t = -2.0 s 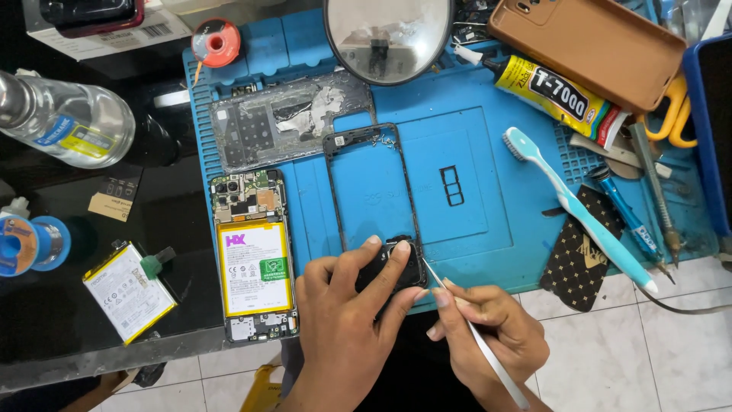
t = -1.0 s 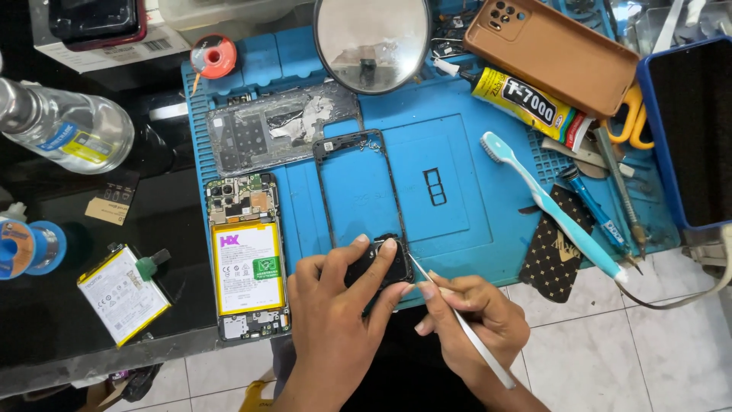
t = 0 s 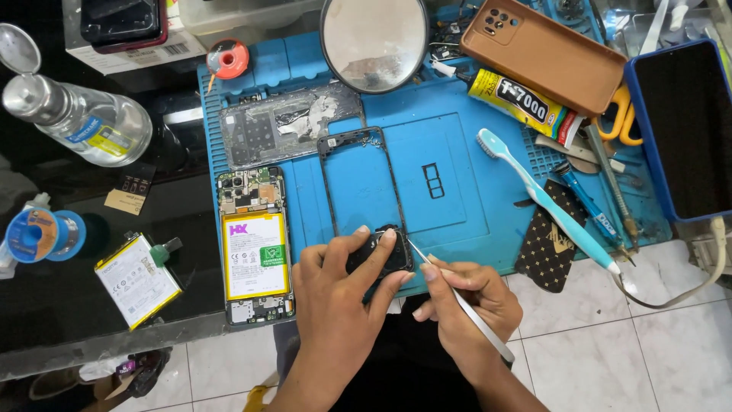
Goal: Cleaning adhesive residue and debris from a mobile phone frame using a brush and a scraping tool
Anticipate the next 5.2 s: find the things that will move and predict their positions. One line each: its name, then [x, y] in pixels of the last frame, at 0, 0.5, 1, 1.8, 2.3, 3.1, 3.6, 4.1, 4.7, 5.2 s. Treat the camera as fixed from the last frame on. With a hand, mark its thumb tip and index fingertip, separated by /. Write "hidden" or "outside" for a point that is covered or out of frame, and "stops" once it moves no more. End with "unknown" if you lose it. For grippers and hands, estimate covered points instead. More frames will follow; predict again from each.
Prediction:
metal tweezers: [461, 301] [454, 297] [465, 300] [460, 297] [457, 297] [457, 292] [448, 295] [463, 288] [484, 334] [485, 386]
left hand: [405, 276]/[391, 236] [404, 274]/[393, 235] [406, 278]/[391, 236] [405, 276]/[391, 236] [405, 275]/[392, 234] [406, 274]/[391, 234] [403, 272]/[392, 234] [406, 274]/[391, 234] [413, 310]/[393, 259] [399, 348]/[397, 358]
right hand: [429, 267]/[443, 282] [418, 263]/[433, 277] [432, 267]/[445, 280] [425, 262]/[439, 279] [422, 265]/[440, 283] [424, 265]/[438, 275] [416, 261]/[429, 277] [428, 262]/[443, 273] [445, 325]/[464, 318] [435, 390]/[453, 378]

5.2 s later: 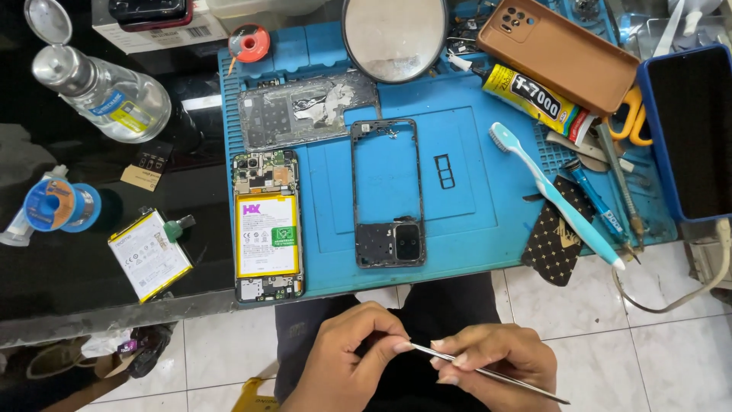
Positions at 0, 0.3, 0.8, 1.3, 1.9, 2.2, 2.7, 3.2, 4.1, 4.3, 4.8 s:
metal tweezers: [487, 372] [533, 360] [475, 329] [460, 323] [447, 332] [464, 324] [464, 331] [459, 330] [455, 325] [462, 323] [474, 319]
left hand: [404, 333]/[401, 342] [370, 330]/[368, 347] [410, 307]/[408, 276] [412, 281]/[406, 248] [405, 280]/[406, 247] stops
right hand: [437, 374]/[456, 363] [486, 345]/[502, 344] [436, 293]/[450, 291] [429, 280]/[439, 294] [422, 285]/[433, 302] [430, 279]/[439, 293] [431, 287]/[442, 294] [430, 286]/[443, 306] [427, 278]/[437, 297] [428, 269]/[439, 288] [438, 281]/[441, 274]

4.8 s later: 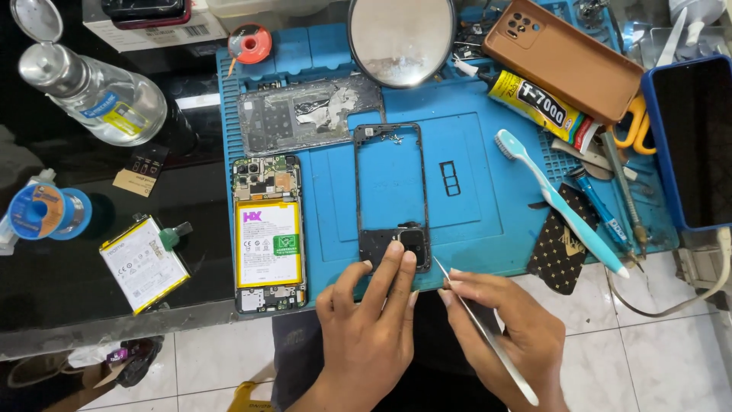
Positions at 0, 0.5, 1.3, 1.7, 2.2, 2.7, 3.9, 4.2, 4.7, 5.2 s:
black phone frame: [392, 198] [391, 197] [389, 196] [390, 196] [389, 196] [388, 199] [375, 198] [367, 197] [345, 226] [375, 311]
metal tweezers: [485, 331] [480, 338] [470, 339] [456, 339] [458, 313] [501, 348] [575, 355] [580, 355] [622, 353] [604, 265]
left hand: [413, 289]/[411, 255] [413, 287]/[411, 254] [413, 286]/[411, 254] [412, 286]/[412, 253] [414, 287]/[410, 253] [416, 288]/[411, 255] [384, 272]/[338, 213] [367, 268]/[303, 202] [244, 249]/[188, 216] [340, 257]/[347, 240]
right hand: [447, 291]/[451, 284] [442, 302]/[443, 301] [436, 300]/[438, 306] [428, 311]/[427, 306] [431, 280]/[427, 276] [451, 315]/[453, 312] [533, 350]/[532, 319] [526, 326]/[533, 312] [574, 317]/[593, 319] [576, 239]/[600, 196]

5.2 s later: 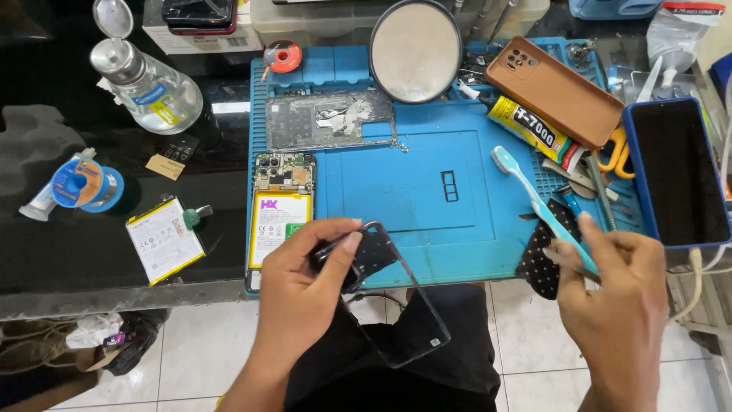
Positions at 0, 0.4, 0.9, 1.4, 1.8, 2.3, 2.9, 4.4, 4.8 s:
black phone frame: [380, 293] [310, 307] [303, 306] [303, 321] [350, 334] [404, 279] [412, 278] stops
metal tweezers: [589, 276] [559, 306] [522, 369] [489, 329] [562, 250] [579, 290] [480, 266] [461, 266] [464, 268]
teal and white toothbrush: [547, 215] [515, 237] [452, 306] [435, 278] [520, 211] [533, 186] stops
left hand: [352, 242]/[359, 228] [252, 251]/[253, 240] [221, 250]/[224, 234] [240, 264]/[223, 237] [323, 267]/[320, 239] [397, 212]/[398, 200] [405, 212]/[407, 202] [404, 249]/[396, 200] [403, 246]/[395, 201]
right hand: [565, 251]/[586, 213] [535, 285]/[536, 241] [487, 349]/[468, 296] [461, 316]/[443, 270] [528, 234]/[533, 207] [612, 283]/[516, 268] [440, 242]/[457, 253] [461, 259]/[418, 219] [466, 263]/[424, 219]

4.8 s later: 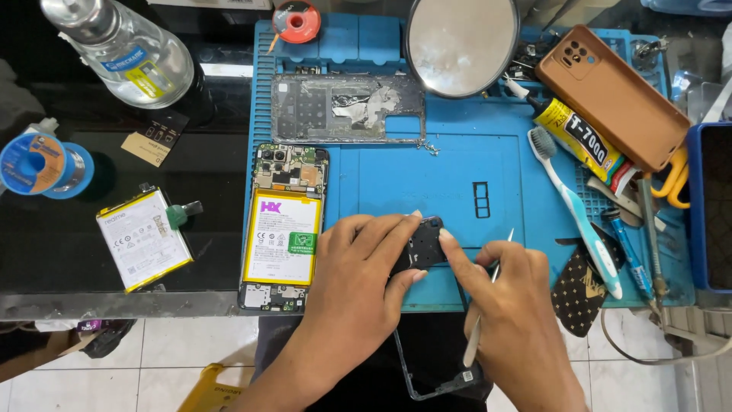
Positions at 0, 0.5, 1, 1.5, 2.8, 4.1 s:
black phone frame: [433, 308] [436, 309] [436, 311] [416, 321] [422, 319] [422, 319]
metal tweezers: [487, 298] [485, 283] [512, 292] [527, 288] [495, 323] [495, 324]
left hand: [423, 270]/[419, 218] [424, 270]/[420, 217] [424, 273]/[417, 219] [410, 282]/[416, 264] [392, 283]/[437, 257] [383, 293]/[439, 256]
right hand: [488, 289]/[447, 237] [490, 269]/[442, 221] [485, 248]/[476, 194] [476, 271]/[492, 268] [463, 289]/[482, 308] [464, 292]/[485, 313]

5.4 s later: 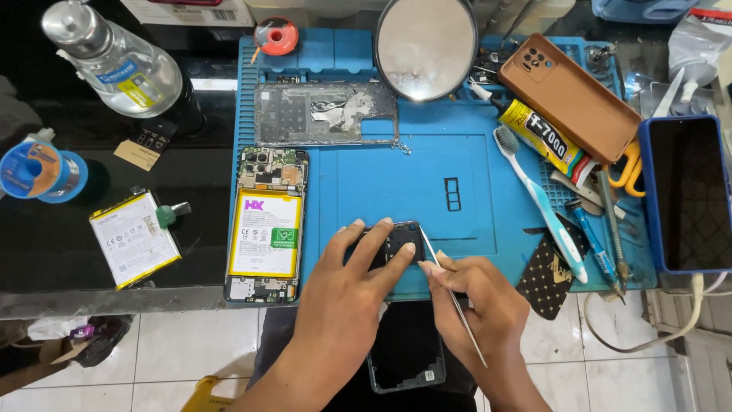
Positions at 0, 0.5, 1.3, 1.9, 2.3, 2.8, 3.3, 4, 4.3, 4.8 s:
metal tweezers: [453, 298] [466, 303] [463, 298] [463, 299] [468, 308] [467, 303] [464, 301] [464, 298] [467, 301] [470, 301]
left hand: [374, 279]/[409, 247] [375, 282]/[410, 246] [389, 285]/[411, 246] [382, 280]/[409, 247] [383, 281]/[409, 247] [381, 280]/[410, 248] [382, 283]/[409, 247] [385, 282]/[412, 247] [383, 283]/[411, 247] [378, 280]/[410, 246]

